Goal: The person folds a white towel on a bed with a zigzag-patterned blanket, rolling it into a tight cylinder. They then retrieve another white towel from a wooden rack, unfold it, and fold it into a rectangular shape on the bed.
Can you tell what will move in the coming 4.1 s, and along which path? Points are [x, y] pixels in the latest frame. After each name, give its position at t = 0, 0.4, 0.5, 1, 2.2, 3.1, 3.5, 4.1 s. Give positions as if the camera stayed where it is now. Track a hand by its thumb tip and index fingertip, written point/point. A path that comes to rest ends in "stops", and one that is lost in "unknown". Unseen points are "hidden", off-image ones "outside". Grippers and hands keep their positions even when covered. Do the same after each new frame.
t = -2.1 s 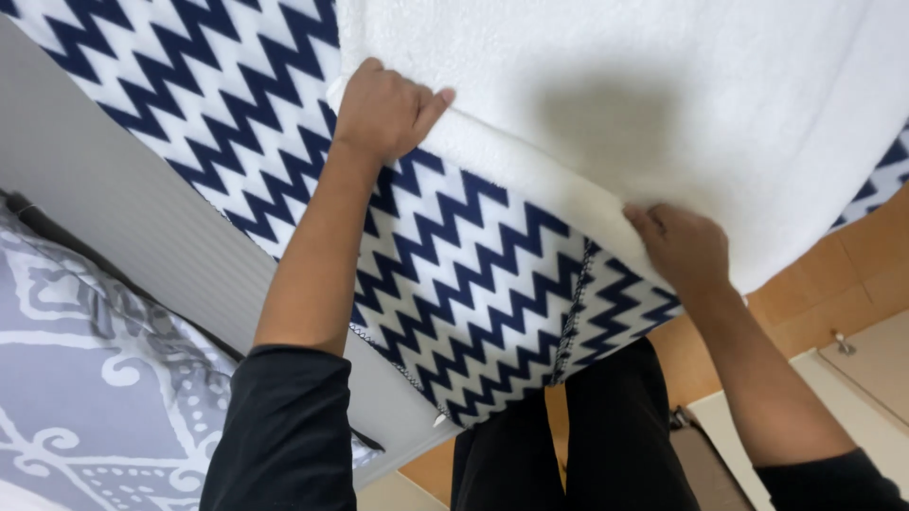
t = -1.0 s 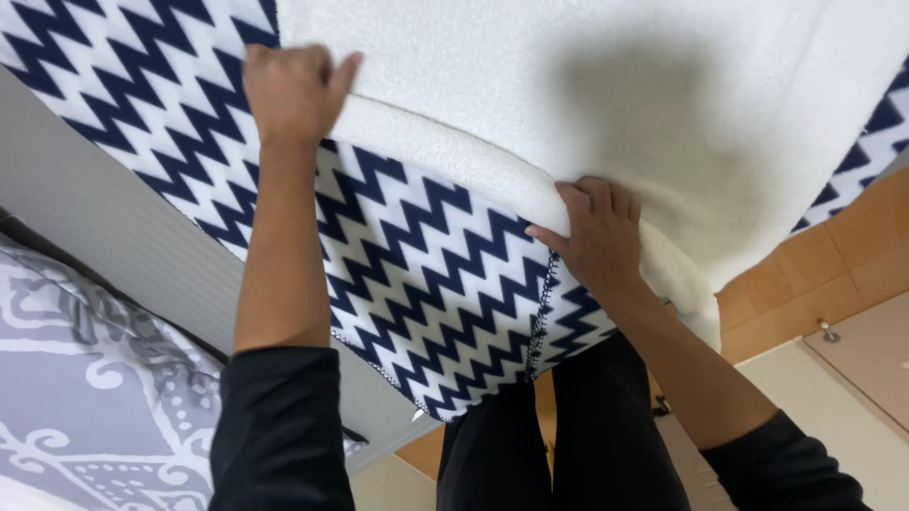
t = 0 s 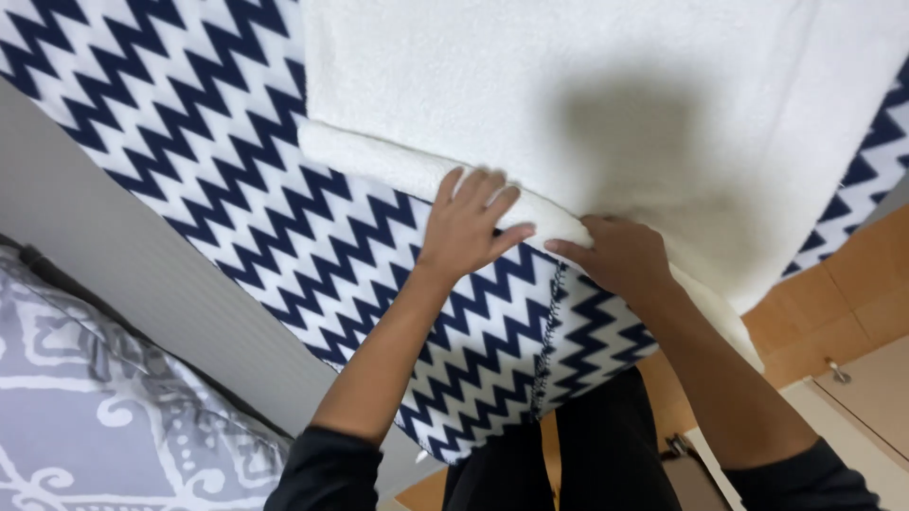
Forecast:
white towel: [582, 128] [587, 128] [585, 127] [568, 129] [643, 72] [634, 65] [640, 39] [608, 36]
left hand: [498, 202]/[486, 169] [534, 157]/[504, 165] [528, 147]/[499, 166] [526, 147]/[503, 162] [730, 217]/[704, 153] [441, 51]/[418, 38] [303, 5]/[296, 27] outside/[227, 17]
right hand: [550, 243]/[585, 228] [619, 273]/[663, 238] [641, 282]/[675, 244] [764, 348]/[761, 332] [716, 248]/[765, 207] [723, 200]/[768, 159] [714, 201]/[758, 153] [577, 138]/[617, 88]

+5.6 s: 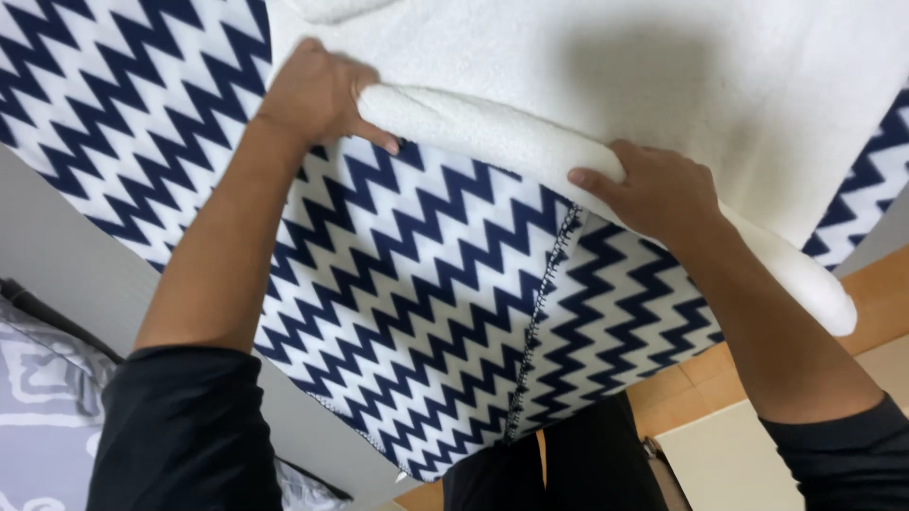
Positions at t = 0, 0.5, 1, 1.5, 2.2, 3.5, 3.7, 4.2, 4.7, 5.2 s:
white towel: [582, 92] [600, 92] [601, 124] [585, 183] [573, 188] [551, 174] [548, 178] [571, 135] [582, 134] [595, 107]
left hand: [394, 161]/[372, 90] [291, 139]/[247, 107] [367, 145]/[379, 71] [401, 220]/[394, 163] [372, 130]/[338, 141] [344, 183]/[344, 140] [341, 156]/[342, 117] [408, 182]/[377, 123] [445, 175]/[404, 122] [409, 88]/[370, 78]
right hand: [574, 178]/[609, 167] [568, 166]/[612, 174] [622, 261]/[660, 206] [553, 317]/[585, 282] [491, 221]/[516, 221] [342, 168]/[376, 162] [394, 184]/[401, 169] [420, 176]/[411, 135] [443, 171]/[443, 130] [639, 264]/[674, 206]

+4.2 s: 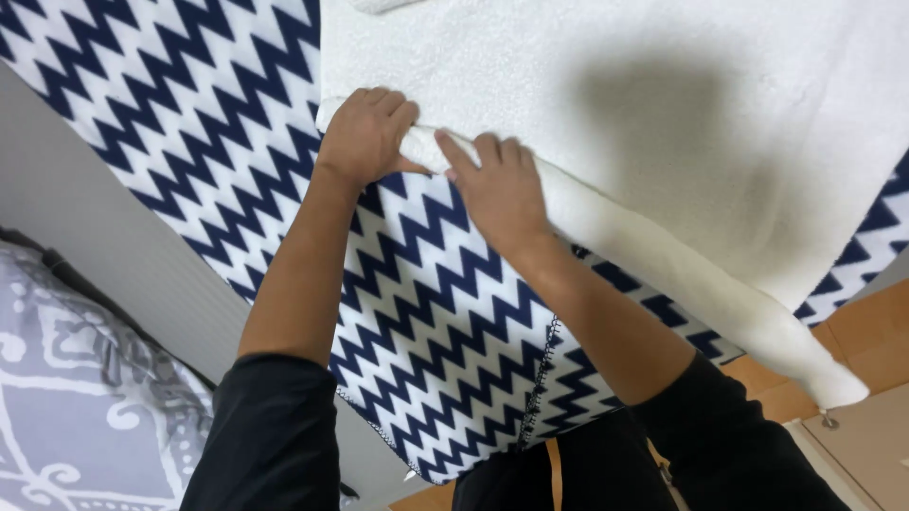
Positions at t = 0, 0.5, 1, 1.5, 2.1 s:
white towel: [604, 135] [616, 133] [629, 109] [674, 81] [668, 63]
left hand: [437, 177]/[410, 119] [475, 170]/[438, 117] [446, 83]/[409, 72] [672, 196]/[648, 173] [757, 189]/[692, 183]
right hand: [452, 167]/[446, 127] [475, 164]/[477, 124] [666, 272]/[706, 214] [769, 343]/[791, 292] outside

